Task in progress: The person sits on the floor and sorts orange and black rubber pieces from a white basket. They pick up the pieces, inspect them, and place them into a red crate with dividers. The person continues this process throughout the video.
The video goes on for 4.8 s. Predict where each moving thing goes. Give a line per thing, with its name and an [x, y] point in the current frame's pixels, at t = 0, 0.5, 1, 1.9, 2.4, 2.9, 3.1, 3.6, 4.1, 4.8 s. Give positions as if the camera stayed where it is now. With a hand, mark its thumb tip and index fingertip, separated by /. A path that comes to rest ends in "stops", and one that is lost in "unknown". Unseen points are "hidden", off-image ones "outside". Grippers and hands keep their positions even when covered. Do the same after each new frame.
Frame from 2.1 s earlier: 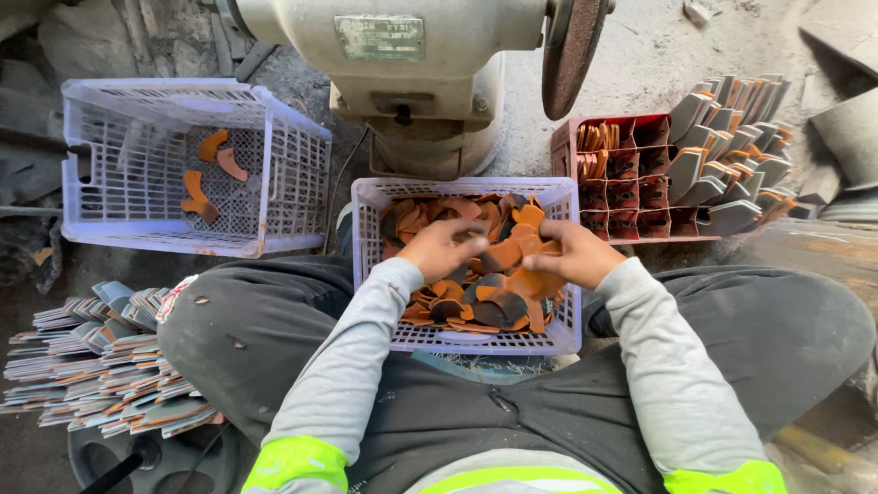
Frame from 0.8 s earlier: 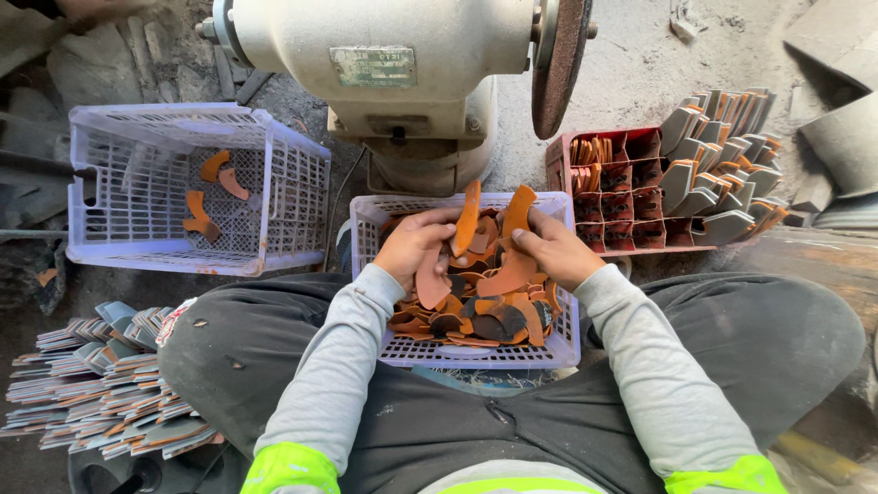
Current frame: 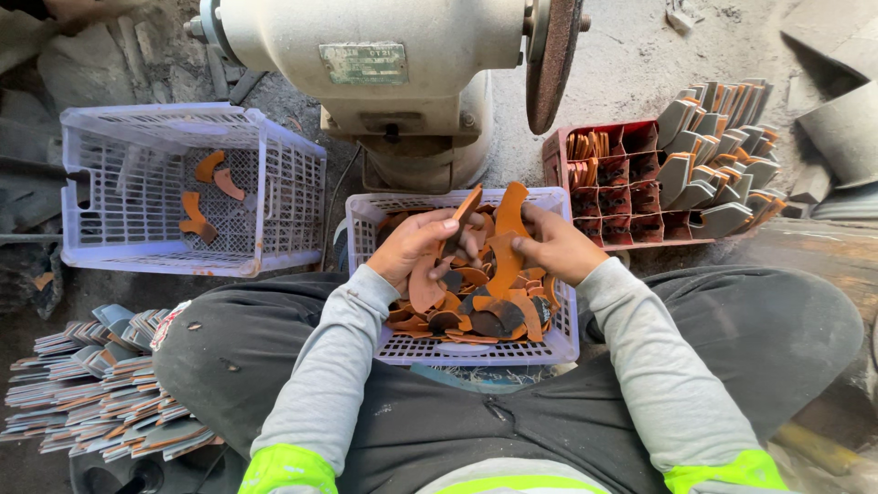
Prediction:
stack of curved orange rubber pieces: [508, 240] [521, 208] [484, 220] [493, 228] [495, 227] [493, 239] [482, 231] [468, 225] stops
curved pinkish-brown rubber piece: [424, 285] [454, 304] [433, 294] [434, 290] [434, 289] [438, 283] [439, 276] [434, 274] stops
left hand: [452, 222]/[476, 222] [493, 257]/[491, 230] [470, 249]/[474, 232] [467, 252]/[452, 239] [467, 225]/[473, 221] [468, 227]/[471, 216] [460, 216]/[465, 203] [452, 206]/[462, 184] [447, 202]/[467, 183] [442, 199]/[462, 188]
right hand: [510, 241]/[504, 213] [516, 208]/[521, 196] [507, 218]/[496, 193] [510, 236]/[510, 223] [505, 230]/[502, 212] [509, 231]/[496, 218] [499, 239]/[490, 224] [475, 267]/[476, 227] [471, 268]/[487, 233] [474, 267]/[481, 236]

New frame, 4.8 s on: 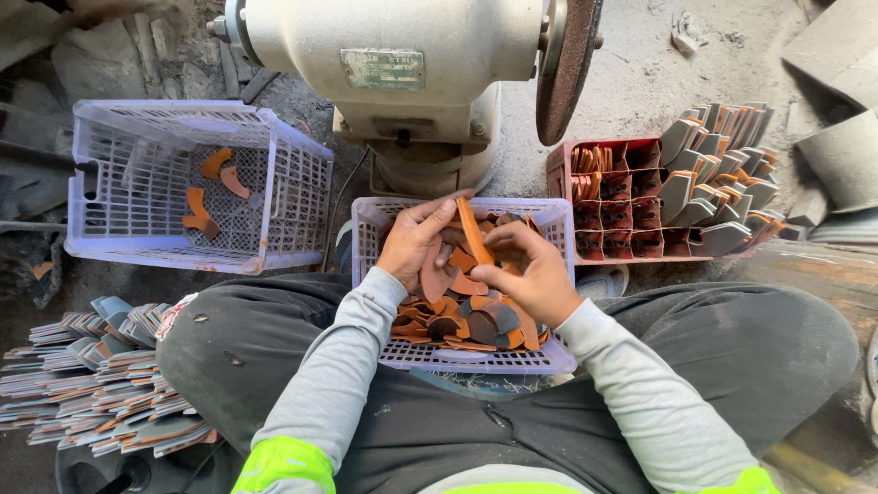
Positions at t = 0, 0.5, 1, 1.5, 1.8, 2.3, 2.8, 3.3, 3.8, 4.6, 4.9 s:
stack of curved orange rubber pieces: [473, 233] [487, 226] [501, 248] [504, 247] [503, 245] [503, 256] [482, 247] [489, 246] [475, 252] [651, 155] [636, 161]
curved pinkish-brown rubber piece: [434, 277] [435, 275] [437, 286] [443, 287] [442, 289] [441, 293] [441, 289] [447, 288] [450, 289] hidden hidden
left hand: [449, 206]/[469, 197] [450, 209]/[459, 205] [467, 221]/[475, 225] [483, 234]/[490, 235] [486, 234]/[493, 231] [485, 233]/[485, 241] [459, 226]/[463, 235] [466, 223]/[467, 233] [457, 222]/[473, 229] [483, 271]/[476, 242] [481, 284]/[474, 263]
right hand: [478, 274]/[485, 244] [531, 211]/[490, 226] [507, 249]/[506, 242] [513, 248]/[507, 238] [512, 243]/[506, 234] [508, 255]/[505, 248] [513, 261]/[486, 227] [521, 232]/[499, 215] [509, 260]/[488, 239] [655, 143]/[668, 143] [639, 151]/[649, 154]

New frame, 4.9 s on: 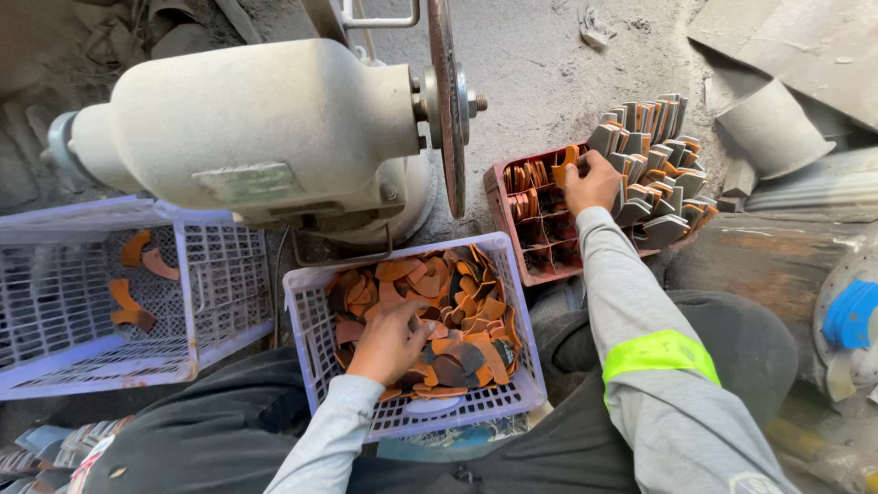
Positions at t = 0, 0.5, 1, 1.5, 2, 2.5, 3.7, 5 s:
curved pinkish-brown rubber piece: hidden hidden hidden hidden [399, 338] [410, 317] [446, 273] [444, 290]
left hand: [433, 325]/[423, 302] [435, 336]/[428, 319] [425, 346]/[431, 332] [422, 350]/[418, 349] [398, 266]/[416, 278] [358, 255]/[402, 254] [454, 311]/[452, 296] [380, 305]/[383, 292]
right hand: [566, 155]/[576, 157] [553, 157]/[566, 157] [545, 169]/[558, 166] [550, 171]/[552, 180] [542, 148]/[547, 147] [426, 360]/[440, 324] [453, 303]/[462, 267] [450, 315]/[455, 281]

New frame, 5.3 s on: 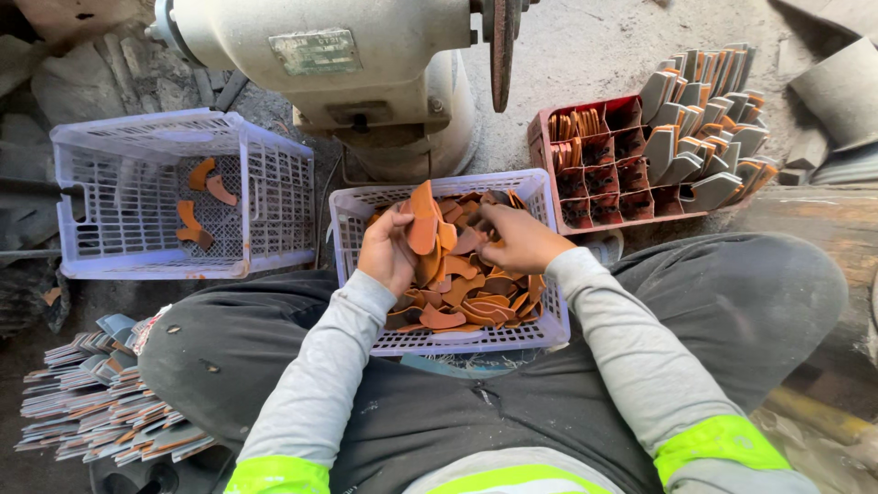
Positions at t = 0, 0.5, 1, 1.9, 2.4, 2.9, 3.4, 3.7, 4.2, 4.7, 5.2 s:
stack of curved orange-brown rubber pieces: [423, 221] [442, 227] [475, 220] [430, 245] [453, 209] [459, 208] [463, 203] [448, 219] [440, 224] [447, 235] [497, 245]
left hand: [403, 213]/[417, 202] [424, 211]/[426, 198] [452, 237]/[452, 212] [420, 193]/[448, 206] [420, 194]/[442, 197] [455, 219]/[460, 193] [456, 213]/[464, 196] [442, 198]/[447, 182] [437, 193]/[435, 178] [453, 212]/[455, 204] [491, 266]/[490, 240]
right hand: [478, 253]/[471, 225] [469, 239]/[472, 217] [505, 219]/[505, 211] [516, 213]/[504, 200] [478, 212]/[477, 205] [475, 222]/[494, 194] [464, 238]/[472, 220] [459, 247]/[462, 230] [496, 288]/[508, 281] [494, 304]/[497, 293] [512, 214]/[512, 252]

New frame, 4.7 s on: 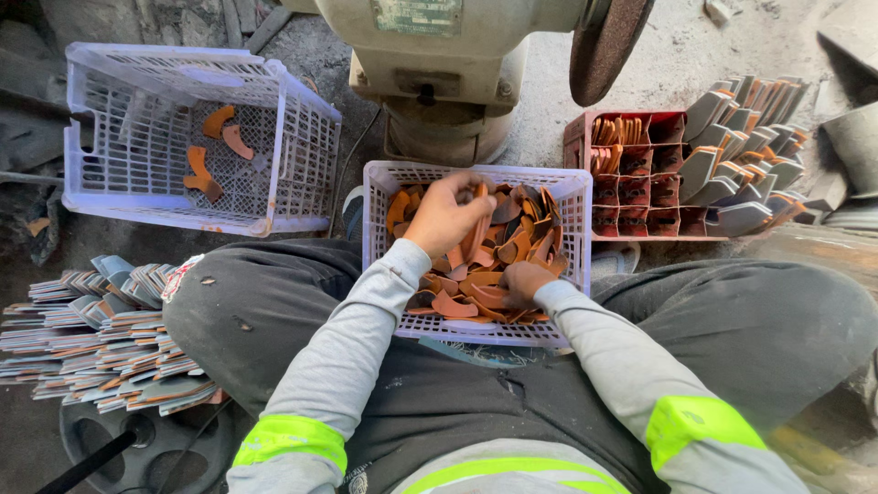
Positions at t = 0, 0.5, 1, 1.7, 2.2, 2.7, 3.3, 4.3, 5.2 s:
stack of curved orange-brown rubber pieces: [479, 224] [529, 241] [523, 220] [508, 201] [498, 202] [494, 204] [492, 207] [525, 215] [523, 215]
curved orange rubber piece: hidden hidden hidden [469, 255] [460, 245] [457, 244] [452, 241] [476, 220] [478, 220]
left hand: [490, 202]/[491, 193] [522, 261]/[524, 235] [519, 226]/[520, 226] [499, 203]/[502, 200] [489, 187]/[489, 172] [479, 182]/[490, 161] [476, 183]/[490, 159] [513, 210]/[516, 205] [517, 218]/[516, 213]
right hand: [505, 299]/[507, 288] [550, 213]/[542, 250] [530, 219]/[532, 209] [508, 233]/[521, 195] [510, 229]/[506, 205] [498, 246]/[506, 204] [491, 260]/[502, 211] [536, 221]/[532, 213] [537, 221]/[527, 205]

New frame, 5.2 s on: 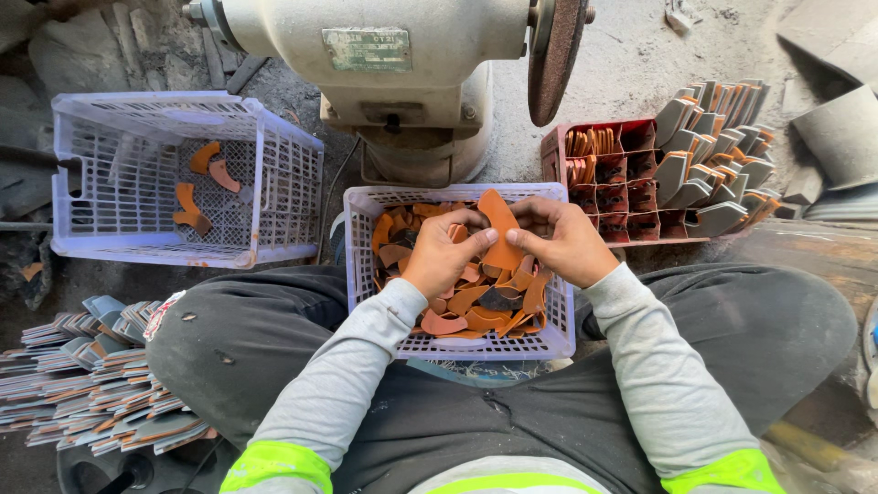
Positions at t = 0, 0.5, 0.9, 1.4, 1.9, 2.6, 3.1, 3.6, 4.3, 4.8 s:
stack of curved orange-brown rubber pieces: [499, 231] [500, 234] [511, 226] [486, 231] [485, 230] [468, 232] [485, 239] [629, 154] [583, 198] [572, 200]
curved orange rubber piece: [457, 237] [455, 236] [454, 238] [446, 261] [439, 261] [444, 270] hidden hidden hidden hidden
left hand: [494, 233]/[493, 228] [489, 233]/[489, 235] [491, 232]/[490, 220] [470, 209]/[475, 202] [457, 199]/[472, 200] [443, 201]/[478, 206] [479, 227]/[477, 219] [484, 238]/[475, 228] [483, 258]/[475, 242] [484, 269]/[474, 246]
right hand: [512, 235]/[504, 221] [516, 220]/[508, 220] [519, 222]/[526, 214] [492, 261]/[488, 220] [505, 263]/[499, 234] [499, 257]/[491, 231] [489, 250]/[497, 231] [637, 149]/[643, 147] [577, 194]/[587, 194] [564, 202]/[574, 201]

